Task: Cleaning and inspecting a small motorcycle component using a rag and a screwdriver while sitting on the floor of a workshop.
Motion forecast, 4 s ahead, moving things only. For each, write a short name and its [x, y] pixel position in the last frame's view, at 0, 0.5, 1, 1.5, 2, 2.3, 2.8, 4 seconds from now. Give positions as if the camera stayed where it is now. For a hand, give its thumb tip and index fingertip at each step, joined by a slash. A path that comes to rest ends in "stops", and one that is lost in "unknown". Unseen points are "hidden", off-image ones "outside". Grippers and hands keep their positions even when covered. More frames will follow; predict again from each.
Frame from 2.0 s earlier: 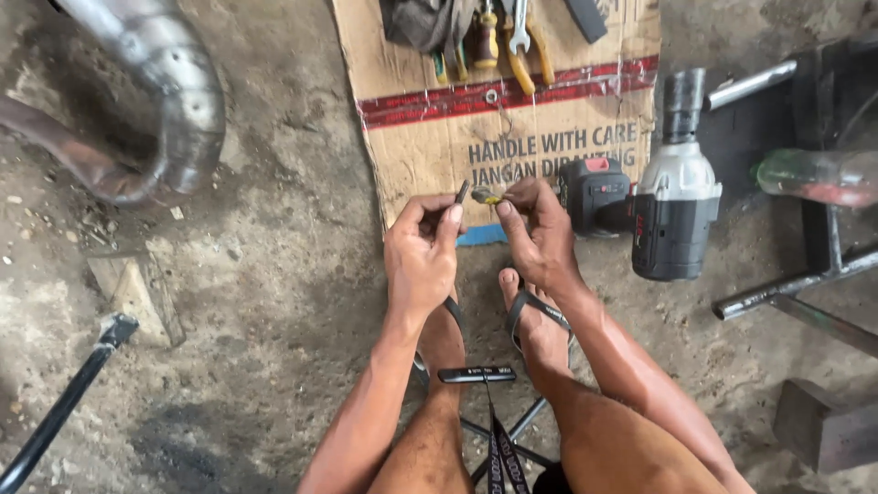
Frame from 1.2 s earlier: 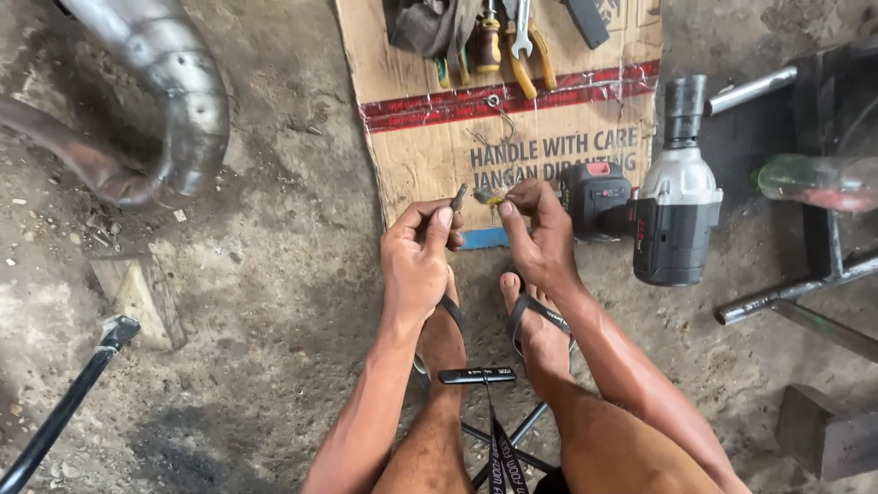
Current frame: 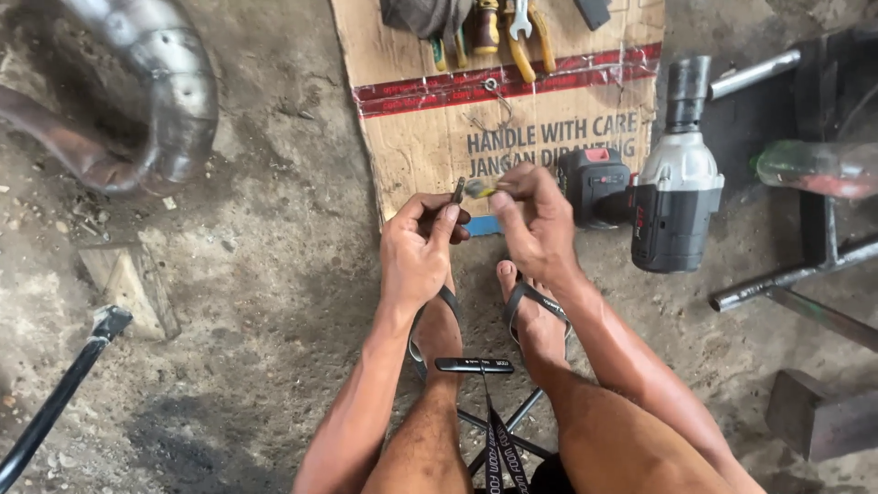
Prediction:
yellow-handled wire brush: [494, 191] [490, 193] [486, 177] [496, 152] stops
dark threaded metal stud: [457, 193] [447, 194] [450, 194] [461, 194] [472, 192] [470, 194] [469, 163] [518, 102]
left hand: [455, 207]/[462, 206] [441, 208]/[447, 205] [448, 207]/[454, 204] [458, 204]/[460, 193] [467, 191]/[469, 186] [470, 193]/[467, 190] [459, 158]/[469, 161] [518, 114]/[518, 100]
right hand: [500, 194]/[506, 198] [498, 197]/[502, 198] [480, 179]/[488, 173] [468, 188]/[460, 175] [485, 175]/[480, 194] [484, 179]/[480, 206] [669, 121]/[662, 117] outside

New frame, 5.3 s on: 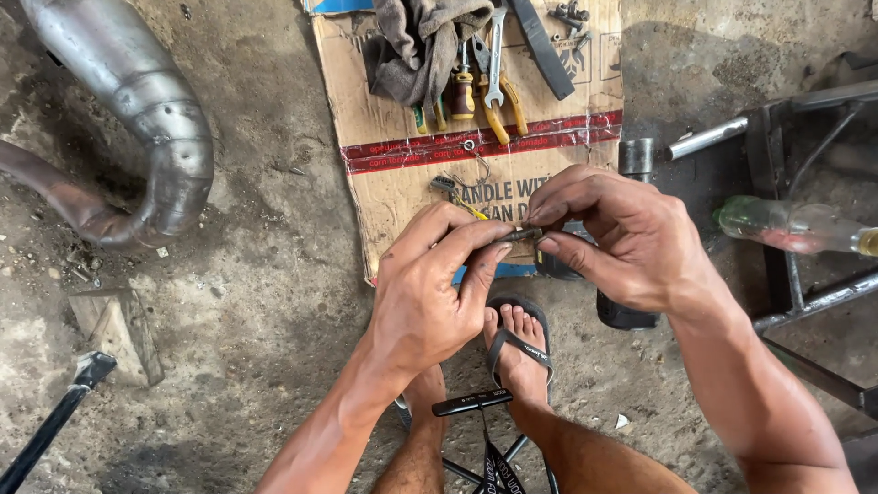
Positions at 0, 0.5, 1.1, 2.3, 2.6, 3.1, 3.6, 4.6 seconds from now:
dark threaded metal stud: [514, 236] [487, 272] [450, 274] [461, 277] [455, 276] [455, 275] [458, 276] [451, 261]
small metal nut: [536, 232] hidden hidden hidden hidden hidden hidden [464, 262]
left hand: [501, 242]/[504, 227] [469, 274]/[482, 265] [428, 270]/[441, 298] [453, 278]/[460, 277] [444, 261]/[446, 288] [447, 262]/[445, 287] [459, 264]/[447, 288] [437, 255]/[447, 272]
right hand: [538, 240]/[538, 219] [509, 267]/[507, 279] [477, 265]/[471, 283] [480, 256]/[494, 297] [466, 267]/[466, 274] [467, 273]/[466, 274] [472, 267]/[470, 276] [470, 262]/[466, 269]

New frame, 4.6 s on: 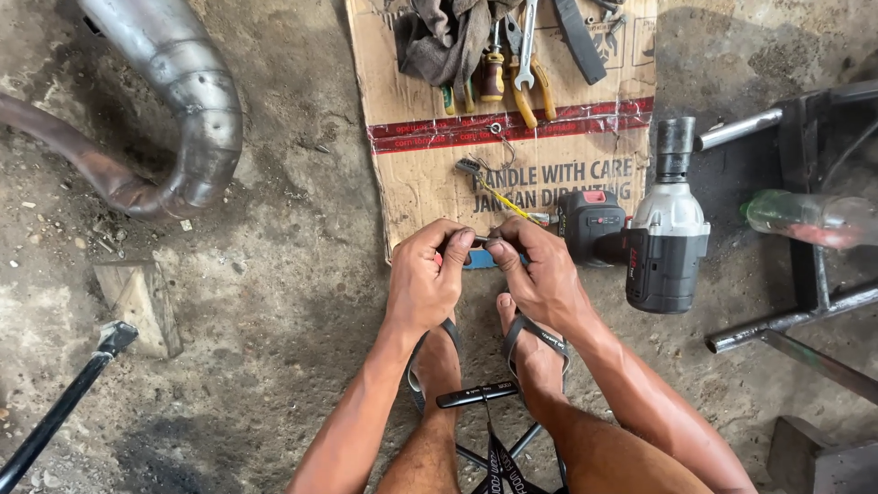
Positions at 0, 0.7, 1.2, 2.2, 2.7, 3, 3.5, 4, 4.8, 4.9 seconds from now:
yellow-handled wire brush: [495, 193] [495, 193] [505, 189] [491, 235] [506, 236] [506, 240] [531, 217] [500, 249] [492, 243] [508, 237]
dark threaded metal stud: [480, 239] [445, 245] [436, 224] [454, 236] [452, 222] [455, 228] [470, 230] [467, 235] [464, 244] [460, 233]
small metal nut: [492, 240] [454, 243] [441, 212] [454, 210] [461, 209] [466, 215] [475, 216] [473, 224] [466, 220] [465, 219]
left hand: [468, 231]/[476, 249] [433, 245]/[443, 250] [430, 236]/[438, 232] [444, 241]/[454, 240] [434, 235]/[442, 231] [438, 241]/[446, 236] [462, 249]/[465, 240] [458, 247]/[468, 250] [456, 252]/[466, 259] [449, 248]/[460, 254]
right hand: [499, 240]/[494, 248] [465, 257]/[476, 211] [504, 193]/[505, 190] [493, 232]/[492, 241] [513, 233]/[507, 241] [513, 239]/[506, 241] [544, 218]/[537, 225] [501, 249]/[514, 237] [495, 241]/[511, 242] [517, 236]/[523, 234]

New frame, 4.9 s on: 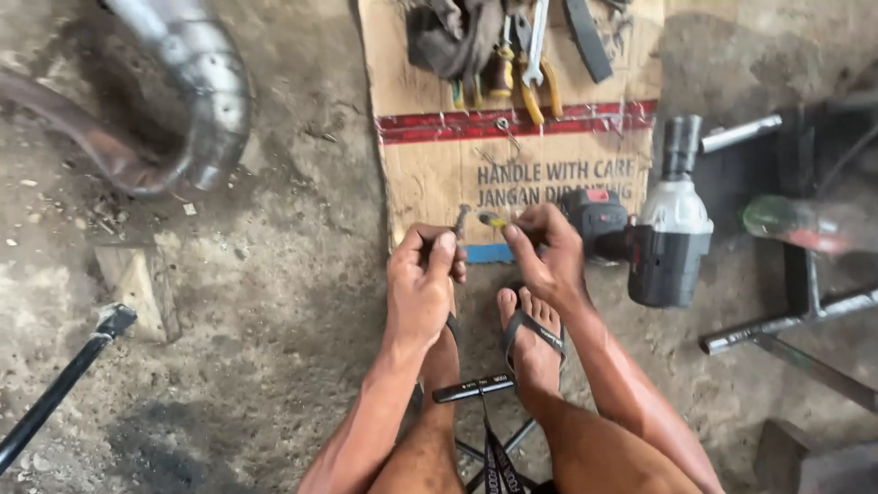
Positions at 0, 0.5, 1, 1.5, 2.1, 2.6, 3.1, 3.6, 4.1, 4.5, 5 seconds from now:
yellow-handled wire brush: [508, 225] [517, 202] [457, 151] [489, 195] [487, 225] [487, 230] [486, 244] [488, 251] [487, 251] [486, 245] [487, 239]
dark threaded metal stud: [460, 222] [453, 228] [411, 216] [418, 228] [429, 240] [439, 244] [444, 245] [443, 244] [444, 242] [445, 236] [452, 229]
small metal nut: [465, 209] [459, 205] [453, 200] [446, 196] [445, 234] hidden hidden hidden hidden hidden hidden
left hand: [449, 237]/[460, 243] [442, 240]/[452, 243] [402, 230]/[406, 226] [403, 238]/[406, 231] [413, 245]/[414, 242] [425, 245]/[429, 241] [431, 246]/[434, 243] [430, 244]/[435, 241] [430, 243]/[433, 240] [433, 238]/[442, 238] [436, 221]/[445, 240]
right hand: [515, 226]/[521, 224] [523, 202]/[526, 202] [429, 146]/[434, 134] [440, 202]/[447, 190] [438, 242]/[440, 225] [448, 235]/[460, 248] [449, 249]/[458, 249] [454, 244]/[449, 237] [447, 247]/[442, 238] [456, 237]/[450, 235] [468, 231]/[463, 236]

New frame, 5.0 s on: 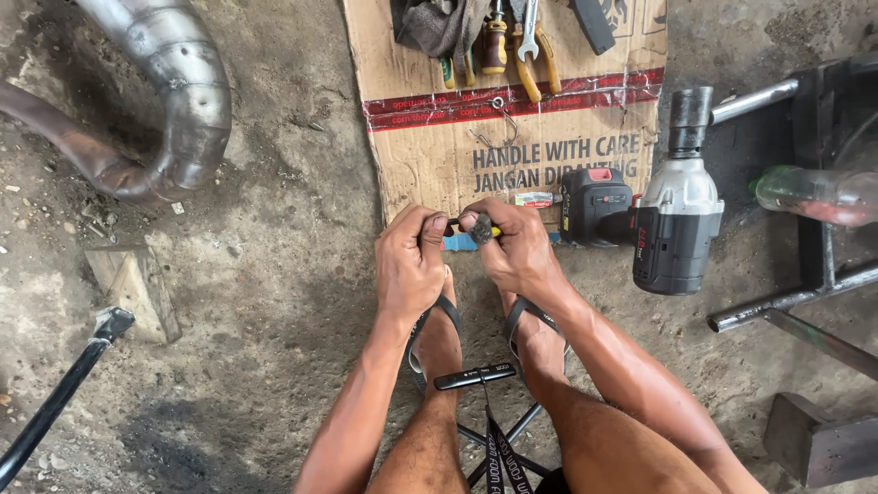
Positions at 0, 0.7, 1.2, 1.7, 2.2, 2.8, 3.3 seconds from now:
yellow-handled wire brush: [490, 231] [506, 239] [507, 250] [508, 214] [551, 119] [584, 44] [584, 19]
dark threaded metal stud: [453, 221] [462, 230] [465, 245] [465, 213] hidden hidden hidden
left hand: [436, 212]/[446, 232] [465, 234]/[454, 233] [456, 251]/[458, 241] [453, 205]/[457, 217] [446, 159]/[454, 148] [405, 183]/[410, 171] [388, 172]/[402, 178]
right hand: [470, 222]/[464, 228] [473, 212]/[478, 252] [466, 222]/[488, 260] [479, 202]/[485, 239] [568, 73]/[545, 84] [583, 12]/[576, 11] [567, 14]/[585, 4]

